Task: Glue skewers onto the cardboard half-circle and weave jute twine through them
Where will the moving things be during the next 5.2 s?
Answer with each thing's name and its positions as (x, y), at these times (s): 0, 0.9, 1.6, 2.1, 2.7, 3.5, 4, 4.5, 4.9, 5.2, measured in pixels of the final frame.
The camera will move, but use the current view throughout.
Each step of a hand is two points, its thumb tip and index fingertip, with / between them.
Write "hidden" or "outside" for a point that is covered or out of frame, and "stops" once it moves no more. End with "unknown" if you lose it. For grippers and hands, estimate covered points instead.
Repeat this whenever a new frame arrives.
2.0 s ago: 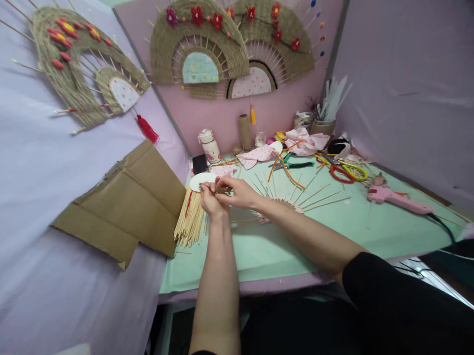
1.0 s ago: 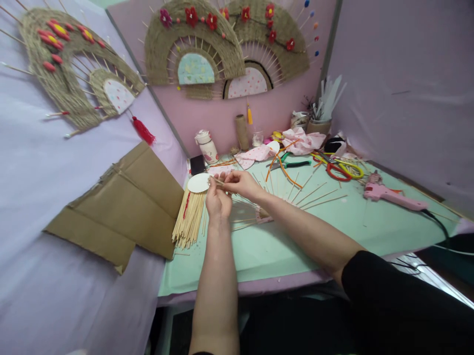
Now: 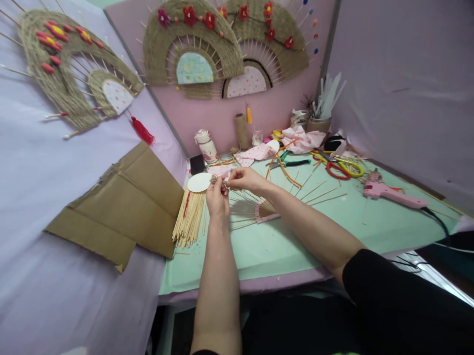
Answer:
bundle of jute twine: (221, 184) (214, 185) (217, 182) (218, 183) (221, 184) (227, 184) (236, 187) (232, 186) (216, 184) (212, 186)
left hand: (222, 174)/(223, 178) (207, 179)/(210, 180) (218, 174)/(218, 177) (217, 175)/(217, 176) (220, 175)/(218, 177) (229, 180)/(232, 180) (236, 179)/(239, 178) (232, 177)/(233, 180) (203, 176)/(207, 178) (198, 179)/(203, 181)
right hand: (225, 184)/(230, 182) (226, 177)/(220, 173) (224, 183)/(222, 183) (227, 183)/(226, 188) (226, 182)/(227, 189) (226, 185)/(222, 177) (233, 176)/(231, 179) (228, 174)/(226, 177) (227, 179)/(225, 185) (229, 188)/(231, 191)

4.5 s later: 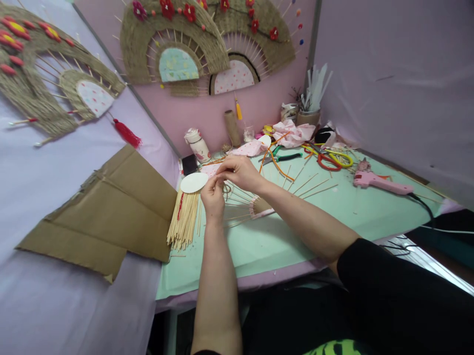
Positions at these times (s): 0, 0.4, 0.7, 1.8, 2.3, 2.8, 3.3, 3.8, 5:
bundle of jute twine: (223, 185) (208, 184) (204, 187) (210, 184) (211, 184) (211, 186) (219, 185) (225, 187) (227, 189)
left hand: (222, 176)/(224, 179) (194, 177)/(197, 179) (189, 180)/(194, 182) (201, 177)/(206, 176) (203, 175)/(207, 175) (202, 177)/(205, 181) (215, 176)/(219, 182) (221, 172)/(226, 181) (222, 173)/(229, 182)
right hand: (219, 173)/(216, 176) (219, 179)/(216, 184) (221, 187)/(223, 190) (211, 190)/(209, 185) (212, 182)/(210, 183) (212, 184)/(217, 183) (211, 179)/(216, 177) (220, 174)/(223, 175) (220, 175)/(222, 178)

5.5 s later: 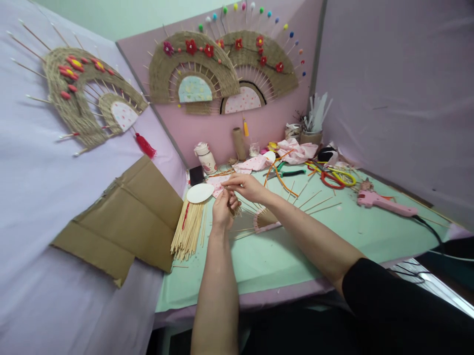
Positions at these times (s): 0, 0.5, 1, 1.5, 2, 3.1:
bundle of jute twine: (233, 202) (232, 201) (234, 200) (230, 197) (216, 198) (209, 202)
left hand: (225, 184)/(232, 194) (228, 186)/(232, 196) (231, 186)/(235, 195) (231, 186)/(233, 198) (206, 186)/(210, 194) (192, 190)/(200, 198)
right hand: (226, 187)/(220, 187) (230, 184)/(221, 183) (227, 187)/(229, 191) (226, 185)/(226, 190) (223, 186)/(221, 194) (226, 206)/(232, 211)

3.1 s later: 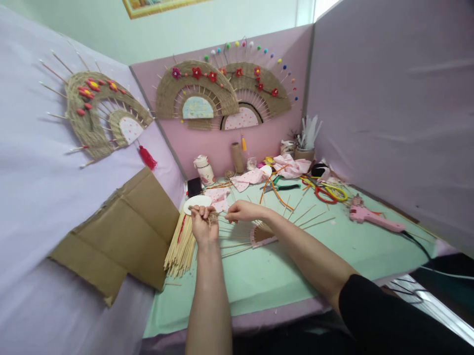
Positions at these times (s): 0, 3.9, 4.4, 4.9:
bundle of jute twine: (208, 215) (236, 201) (233, 202) (217, 202)
black yarn ball: (318, 171) (318, 171) (316, 169) (320, 159)
left hand: (192, 203)/(199, 210) (238, 197)/(239, 207) (232, 198)/(236, 207) (211, 193)/(217, 201)
right hand: (225, 219)/(230, 224) (315, 154)/(313, 153) (315, 171)/(312, 162) (317, 162)/(319, 150)

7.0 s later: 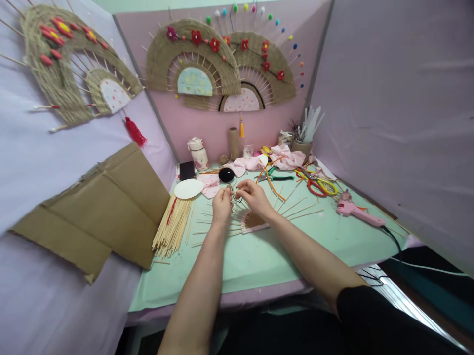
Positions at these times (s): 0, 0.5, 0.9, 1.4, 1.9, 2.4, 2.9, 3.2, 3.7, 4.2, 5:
left hand: (230, 186)/(232, 194) (232, 191)/(234, 198) (236, 195)/(238, 201) (235, 194)/(238, 201) (231, 191)/(233, 199) (231, 193)/(236, 199) (225, 189)/(229, 196) (229, 190)/(234, 195) (234, 192)/(238, 199) stops
right hand: (236, 191)/(236, 189) (239, 191)/(240, 187) (240, 193)/(242, 185) (241, 196)/(239, 186) (238, 195)/(238, 197) (237, 196)/(237, 194) (239, 194)/(239, 197) (240, 196)/(239, 199) (239, 196)/(239, 199) (242, 191)/(240, 196) (240, 192)/(241, 195)

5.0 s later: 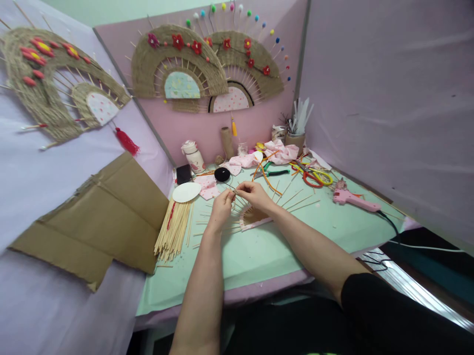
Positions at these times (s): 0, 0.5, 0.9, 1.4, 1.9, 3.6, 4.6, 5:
bundle of jute twine: (232, 196) (231, 197) (239, 201) (228, 195) (228, 193) (214, 195) (221, 199) (222, 199)
red and yellow scissors: (310, 175) (310, 175) (310, 175) (310, 175) (310, 175) hidden (250, 217) (247, 216)
left hand: (232, 193)/(232, 201) (231, 195)/(233, 202) (238, 201)/(241, 206) (226, 190)/(229, 197) (229, 187)/(231, 189) (207, 183)/(212, 190) (220, 185)/(219, 190) (222, 185)/(221, 189)

